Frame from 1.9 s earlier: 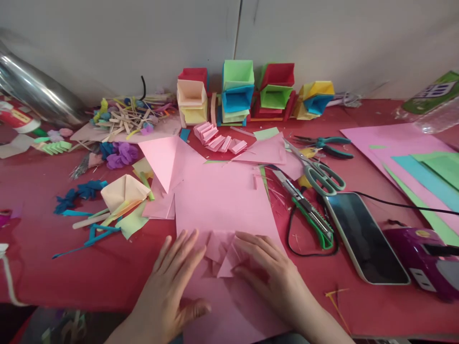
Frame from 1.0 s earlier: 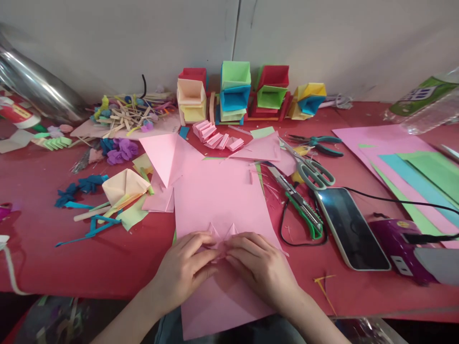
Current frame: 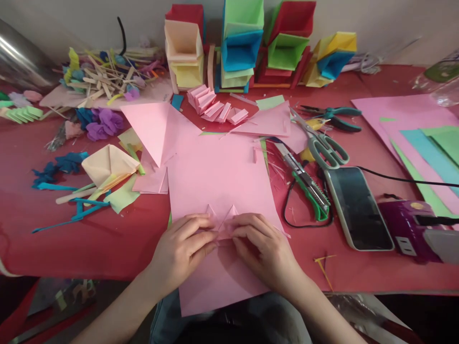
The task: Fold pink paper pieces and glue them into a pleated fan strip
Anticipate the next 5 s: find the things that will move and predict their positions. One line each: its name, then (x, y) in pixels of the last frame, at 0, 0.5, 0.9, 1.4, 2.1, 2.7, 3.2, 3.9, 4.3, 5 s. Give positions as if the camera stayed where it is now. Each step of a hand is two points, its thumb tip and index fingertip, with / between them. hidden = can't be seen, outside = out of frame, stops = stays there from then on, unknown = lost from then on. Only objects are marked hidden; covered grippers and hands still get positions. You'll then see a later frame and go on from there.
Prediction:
left hand: (214, 241)/(219, 236) (210, 241)/(218, 236) (212, 241)/(217, 235) (211, 231)/(209, 232) (215, 247)/(219, 223) (219, 273)/(220, 221) (207, 263)/(214, 230) (212, 233)/(211, 237) (213, 229)/(208, 232) (211, 233)/(211, 237)
right hand: (237, 235)/(231, 237) (231, 243)/(225, 241) (230, 237)/(226, 239) (230, 228)/(229, 231) (230, 238)/(226, 228) (232, 244)/(223, 227) (232, 241)/(226, 229) (234, 228)/(230, 232) stops

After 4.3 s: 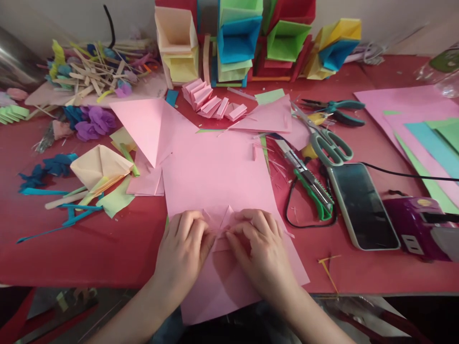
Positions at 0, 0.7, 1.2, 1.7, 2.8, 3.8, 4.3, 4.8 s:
small folded pink paper piece: (220, 227) (219, 226) (221, 227) (222, 229) (216, 236) (223, 190) (219, 201) (218, 199)
left hand: (213, 232)/(207, 236) (210, 237)/(211, 240) (212, 234)/(208, 238) (212, 235)/(212, 227) (210, 274)/(217, 226) (228, 187)/(230, 182) (226, 189)/(227, 193) (220, 187)/(229, 189)
right hand: (233, 230)/(233, 234) (232, 231)/(230, 233) (233, 228)/(234, 232) (228, 229)/(232, 221) (225, 254)/(225, 245) (232, 184)/(237, 192) (240, 193)/(219, 189) (242, 203)/(219, 193)

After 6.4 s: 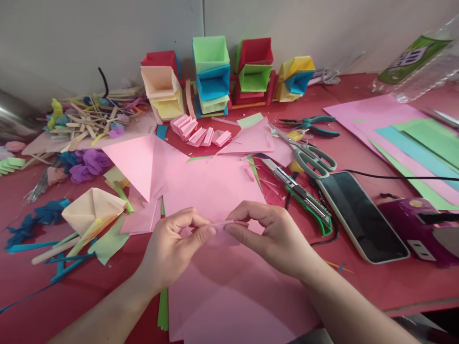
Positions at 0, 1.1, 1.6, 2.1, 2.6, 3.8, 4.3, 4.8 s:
small folded pink paper piece: (220, 232) (226, 253) (227, 241) (220, 227) (220, 186) (208, 120) (213, 126) (229, 137)
green-handled scissors: (304, 153) (304, 153) (304, 153) (304, 153) (302, 152) (250, 210) stops
left hand: (213, 226)/(211, 237) (222, 236)/(211, 256) (217, 241)/(208, 251) (212, 217)/(207, 227) (212, 181)/(209, 188) (199, 123)/(196, 126) (208, 132)/(203, 136) (221, 139)/(216, 142)
right hand: (227, 225)/(229, 230) (221, 227)/(232, 238) (224, 225)/(224, 226) (248, 199)/(240, 196) (319, 163)/(310, 158) (249, 238)/(247, 205) (245, 224)/(241, 203) (247, 224)/(241, 201)

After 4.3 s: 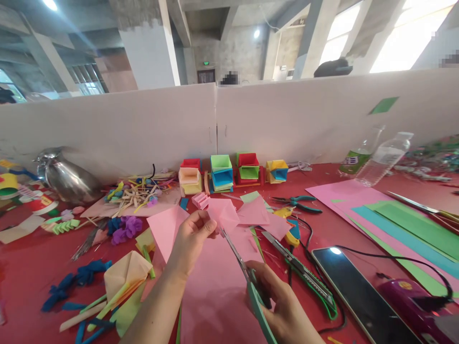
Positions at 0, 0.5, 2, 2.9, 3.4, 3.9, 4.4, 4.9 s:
small folded pink paper piece: (222, 216) (230, 222) (236, 227) (239, 231) (242, 235) (232, 225) (260, 258) (241, 241)
green-handled scissors: (249, 277) (252, 279) (256, 284) (258, 286) (259, 286) (279, 271) (289, 263) (280, 275)
left hand: (219, 220)/(216, 220) (226, 224)/(223, 224) (229, 228)/(227, 237) (232, 231)/(228, 243) (235, 235)/(233, 245) (224, 228)/(221, 233) (245, 259)/(254, 248) (234, 238)/(232, 247)
right hand: (246, 293)/(242, 272) (247, 292)/(242, 270) (240, 301)/(241, 281) (242, 300)/(245, 283) (244, 297)/(245, 279) (265, 271)/(263, 260) (268, 264)/(271, 262) (268, 280)/(267, 261)

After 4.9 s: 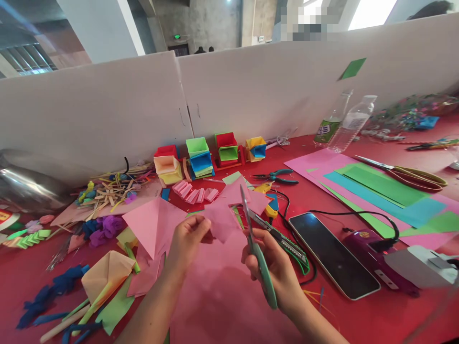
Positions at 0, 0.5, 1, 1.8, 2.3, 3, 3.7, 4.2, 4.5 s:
small folded pink paper piece: (220, 221) (197, 203) (206, 208) (210, 209) (214, 211) (213, 210) (218, 216) stops
green-handled scissors: (254, 247) (235, 260) stops
left hand: (212, 220)/(211, 229) (188, 206)/(188, 213) (199, 211)/(199, 217) (202, 212)/(202, 219) (206, 214)/(207, 221) (205, 215)/(207, 221) (212, 217)/(214, 224) stops
right hand: (245, 253)/(245, 236) (220, 283)/(225, 257) (221, 280)/(224, 257) (222, 279)/(227, 257) (222, 276)/(227, 256) (224, 275)/(230, 252) (224, 276)/(229, 251) stops

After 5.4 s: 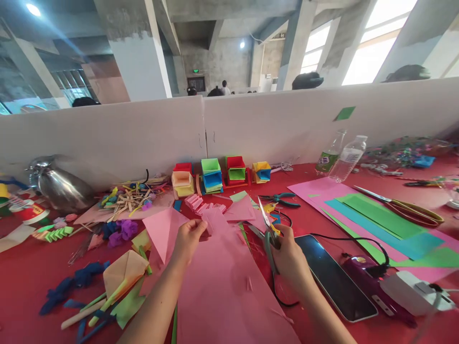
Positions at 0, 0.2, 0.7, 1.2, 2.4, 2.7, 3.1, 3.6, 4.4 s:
small folded pink paper piece: (214, 224) (218, 238) (218, 252) (218, 247) (209, 237) (208, 241) stops
left hand: (210, 221)/(209, 227) (211, 234)/(209, 240) (221, 253)/(220, 254) (211, 243)/(211, 248) (212, 249)/(209, 250) (210, 247)/(210, 250) (210, 247)/(209, 236) (207, 247)/(201, 226) (206, 249)/(209, 231)
right hand: (266, 236)/(272, 228) (274, 233)/(277, 230) (221, 245)/(222, 246) (222, 242)/(225, 248) (212, 252)/(212, 250) (217, 248)/(214, 248) (217, 247)/(210, 238) (214, 247)/(209, 234) (218, 250)/(209, 233)

